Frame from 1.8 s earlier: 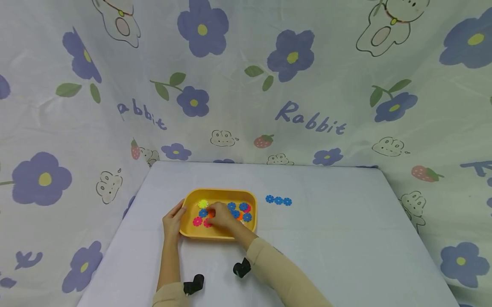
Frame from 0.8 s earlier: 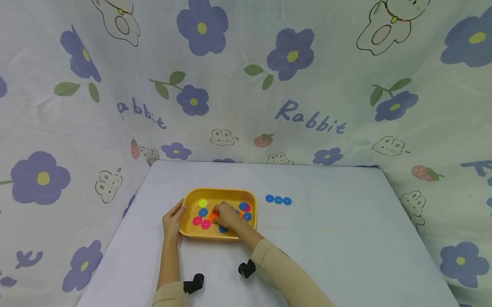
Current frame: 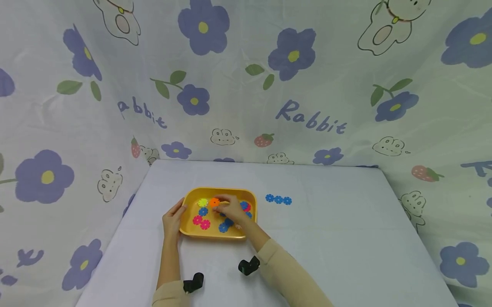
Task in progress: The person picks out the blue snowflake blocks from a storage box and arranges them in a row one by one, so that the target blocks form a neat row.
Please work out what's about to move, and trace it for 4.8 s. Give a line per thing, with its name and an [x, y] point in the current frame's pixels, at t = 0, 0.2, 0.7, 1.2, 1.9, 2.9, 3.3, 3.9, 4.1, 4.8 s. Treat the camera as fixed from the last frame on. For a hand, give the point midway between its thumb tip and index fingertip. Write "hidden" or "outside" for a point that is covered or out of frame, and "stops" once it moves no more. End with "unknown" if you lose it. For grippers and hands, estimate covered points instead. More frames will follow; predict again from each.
blue snowflake block: [204, 211] [204, 211] [204, 211] [203, 213] [197, 222] [214, 201] [221, 198] [256, 197] [273, 197] [299, 200]
right hand: [208, 205] [209, 208] [201, 215] [194, 215] [191, 226] [207, 203] [213, 199] [251, 198] [269, 199] [294, 202]

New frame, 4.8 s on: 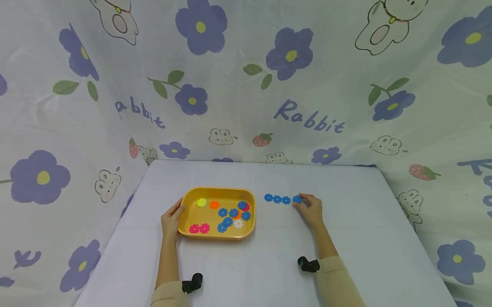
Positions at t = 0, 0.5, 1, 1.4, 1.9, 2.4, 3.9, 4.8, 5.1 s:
right hand: [293, 201] [294, 202] [294, 201] [293, 200] [294, 201] [294, 201] [216, 217] [215, 214] [216, 220]

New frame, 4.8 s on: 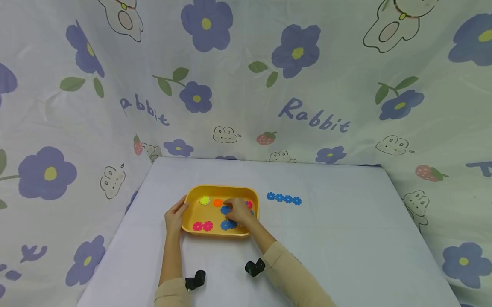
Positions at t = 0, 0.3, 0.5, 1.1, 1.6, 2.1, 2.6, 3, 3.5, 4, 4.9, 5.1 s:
blue snowflake block: [244, 204] [243, 204] [243, 204] [231, 206] [225, 209] [223, 203] [230, 204] [249, 203] [285, 204] [310, 205] stops
right hand: [218, 212] [219, 218] [219, 221] [223, 212] [219, 213] [215, 204] [221, 205] [241, 206] [279, 206] [305, 206] [306, 202] [307, 202]

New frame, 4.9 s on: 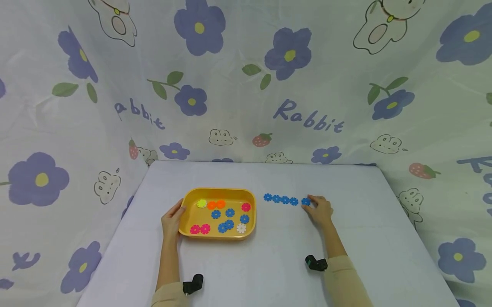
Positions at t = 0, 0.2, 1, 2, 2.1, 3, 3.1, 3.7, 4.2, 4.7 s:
right hand: [303, 202] [304, 202] [302, 204] [274, 201] [267, 201] [220, 208] [218, 211] [212, 215] [208, 219] [208, 220]

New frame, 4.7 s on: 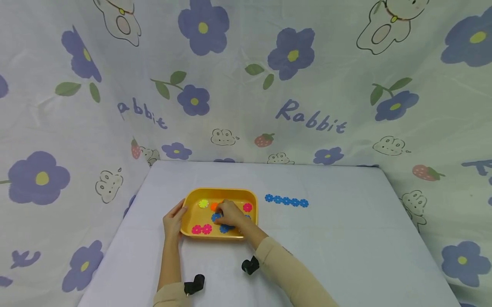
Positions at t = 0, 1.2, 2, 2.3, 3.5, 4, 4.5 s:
blue snowflake block: [216, 217] [229, 206] [264, 197] [285, 196] [319, 205] [317, 204] [314, 204]
right hand: [209, 221] [219, 208] [257, 198] [278, 197] [315, 205] stops

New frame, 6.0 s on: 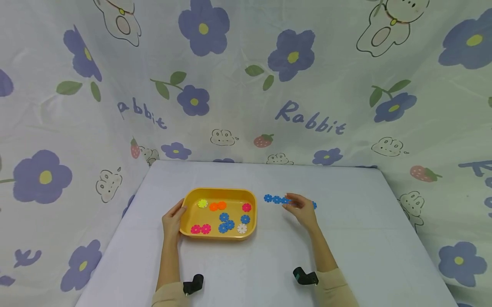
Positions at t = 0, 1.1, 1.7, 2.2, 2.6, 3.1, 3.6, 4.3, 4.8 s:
blue snowflake block: [224, 217] [224, 217] [223, 217] [219, 222] [218, 223] [217, 219] [220, 211] [233, 200] [273, 194]
right hand: [282, 202] [218, 212] [216, 220] [216, 224] [215, 225] [210, 220] [211, 214] [226, 202] [267, 196]

